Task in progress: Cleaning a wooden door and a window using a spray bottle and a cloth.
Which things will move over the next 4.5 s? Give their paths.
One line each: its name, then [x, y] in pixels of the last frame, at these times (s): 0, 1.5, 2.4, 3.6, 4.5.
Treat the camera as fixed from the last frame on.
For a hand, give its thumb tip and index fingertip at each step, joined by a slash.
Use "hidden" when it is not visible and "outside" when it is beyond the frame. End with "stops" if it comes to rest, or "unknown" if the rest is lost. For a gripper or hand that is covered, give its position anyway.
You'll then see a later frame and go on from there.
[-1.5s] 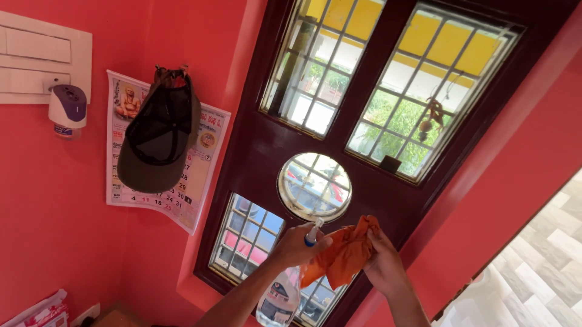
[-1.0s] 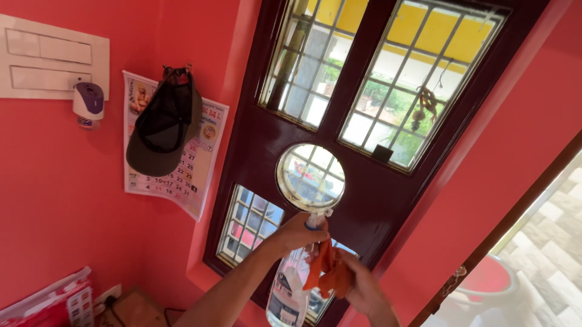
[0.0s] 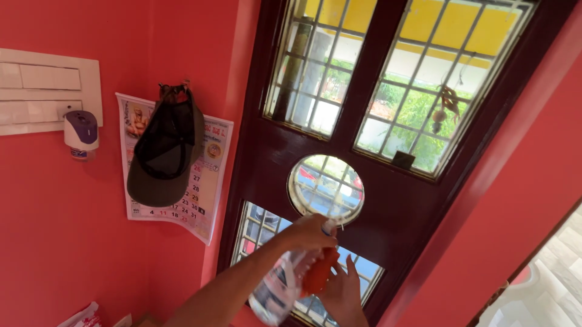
clear spray bottle: [285, 280] [210, 229] [232, 246] [251, 283] [282, 275]
orange cloth: [319, 271] [266, 128] [318, 176] [338, 233] [383, 230]
left hand: [331, 240]/[326, 234] [236, 190]/[232, 195] [259, 208]/[254, 210] [284, 239]/[281, 242] [311, 242]/[306, 244]
right hand: [347, 259]/[328, 256] [266, 142]/[258, 122] [318, 190]/[315, 172] [350, 237]/[347, 225] [393, 243]/[384, 224]

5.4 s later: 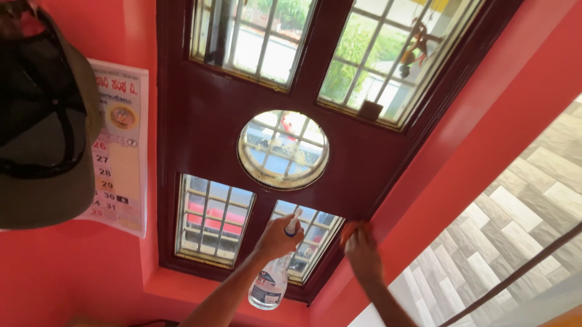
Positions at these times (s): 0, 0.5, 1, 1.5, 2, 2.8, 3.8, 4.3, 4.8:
clear spray bottle: [274, 271] [278, 245] [223, 254] [205, 261] [229, 260] [156, 265] [193, 257] [254, 252] [220, 259]
orange cloth: [355, 233] [383, 159] [303, 157] [260, 189] [333, 211] [208, 147] [259, 156] [370, 162] [338, 215]
left hand: [304, 229]/[298, 231] [311, 200]/[304, 203] [249, 202]/[243, 205] [231, 210]/[226, 211] [254, 214]/[249, 218] [176, 225]/[173, 224] [215, 216]/[212, 216] [275, 205]/[270, 207] [241, 212]/[238, 213]
right hand: [356, 247]/[354, 236] [379, 175]/[395, 149] [302, 175]/[298, 149] [266, 203]/[251, 184] [341, 227]/[320, 209] [217, 164]/[198, 145] [267, 173]/[255, 155] [358, 177]/[372, 150] [333, 227]/[337, 207]

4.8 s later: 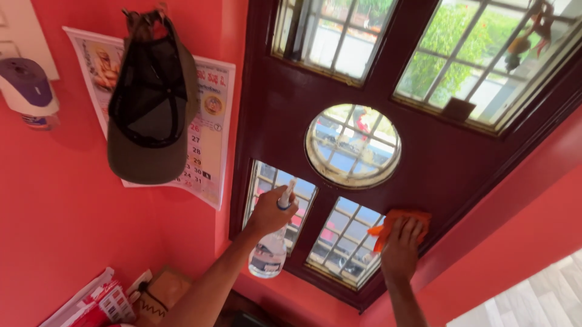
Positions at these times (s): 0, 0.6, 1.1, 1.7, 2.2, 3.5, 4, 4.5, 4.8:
clear spray bottle: [271, 243] [248, 252] [274, 254] [311, 291] [323, 262] [354, 190] [327, 151] [327, 138] [331, 147]
orange cloth: [400, 227] [326, 192] [319, 222] [348, 264] [392, 243] [477, 149] [428, 78] outside outside
left hand: [297, 202]/[293, 203] [275, 206]/[270, 207] [316, 213]/[306, 205] [358, 233]/[352, 234] [383, 194]/[368, 200] [425, 139]/[403, 147] [386, 88]/[371, 98] [386, 68]/[369, 80] [396, 78]/[380, 90]
right hand: [392, 238]/[401, 218] [315, 220]/[318, 184] [344, 208]/[339, 197] [371, 265]/[382, 217] [399, 227]/[396, 210] [477, 139]/[493, 123] [398, 94]/[412, 63] outside outside

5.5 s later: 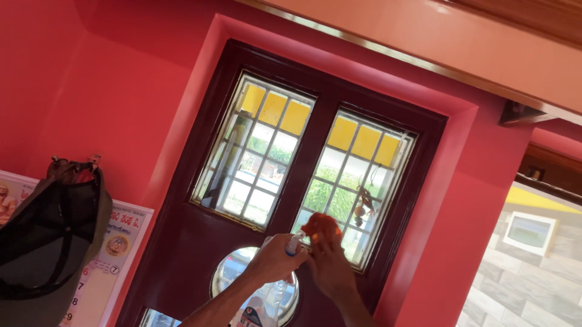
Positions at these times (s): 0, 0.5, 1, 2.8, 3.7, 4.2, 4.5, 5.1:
clear spray bottle: [259, 305] [250, 315] outside [217, 212] [171, 195] [166, 199] [164, 204] [161, 207]
orange cloth: [321, 228] [365, 224] [358, 268] hidden [271, 115] [231, 114] [218, 144] [261, 131]
left hand: [306, 251]/[295, 259] [296, 256]/[286, 265] [298, 288]/[288, 296] [258, 157]/[248, 159] [214, 144]/[211, 138] [209, 150]/[203, 153] [205, 155]/[201, 155] [202, 157]/[196, 159]
right hand: [309, 257]/[315, 241] [348, 247]/[358, 224] [350, 285]/[355, 272] unknown

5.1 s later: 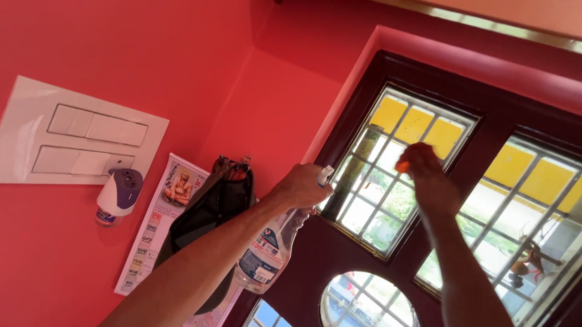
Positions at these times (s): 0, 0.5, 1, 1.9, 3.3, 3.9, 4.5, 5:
clear spray bottle: [272, 245] [272, 245] [276, 247] [246, 242] [294, 206] [259, 210] [257, 214] [265, 220]
orange cloth: [414, 157] [404, 198] [406, 197] [290, 215] outside [442, 97] [369, 111] [425, 126]
left hand: [331, 187]/[322, 187] [332, 190]/[327, 186] [335, 189]/[332, 178] [306, 177]/[298, 183] [354, 141]/[346, 144] [321, 148]/[312, 155] [318, 150]/[308, 159] [324, 155]/[316, 162]
right hand: [412, 174]/[407, 167] [403, 221]/[400, 200] [408, 219]/[401, 203] [304, 228]/[295, 207] outside [448, 93]/[451, 79] [366, 127]/[355, 106] [418, 148]/[414, 131]

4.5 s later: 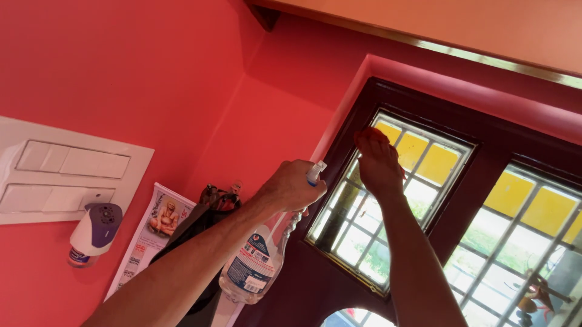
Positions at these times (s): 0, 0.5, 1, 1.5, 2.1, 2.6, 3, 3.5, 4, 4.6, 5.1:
clear spray bottle: [259, 253] [268, 259] [273, 274] [282, 275] [289, 284] [298, 279] [313, 239] [326, 310] outside outside outside
orange cloth: [372, 141] [429, 157] [353, 220] [433, 226] [387, 252] [464, 138] [427, 202] outside outside outside outside
left hand: [323, 183]/[313, 192] [330, 188]/[321, 195] [336, 202]/[336, 191] [344, 206]/[345, 196] [352, 215]/[350, 201] [366, 208]/[360, 202] [382, 170]/[370, 167] [394, 244]/[386, 246] outside outside outside
right hand: [370, 157]/[358, 136] [423, 179]/[418, 162] [355, 230]/[346, 224] [444, 243]/[435, 209] [387, 281]/[375, 254] [458, 169]/[446, 138] [424, 232]/[412, 201] outside outside outside outside

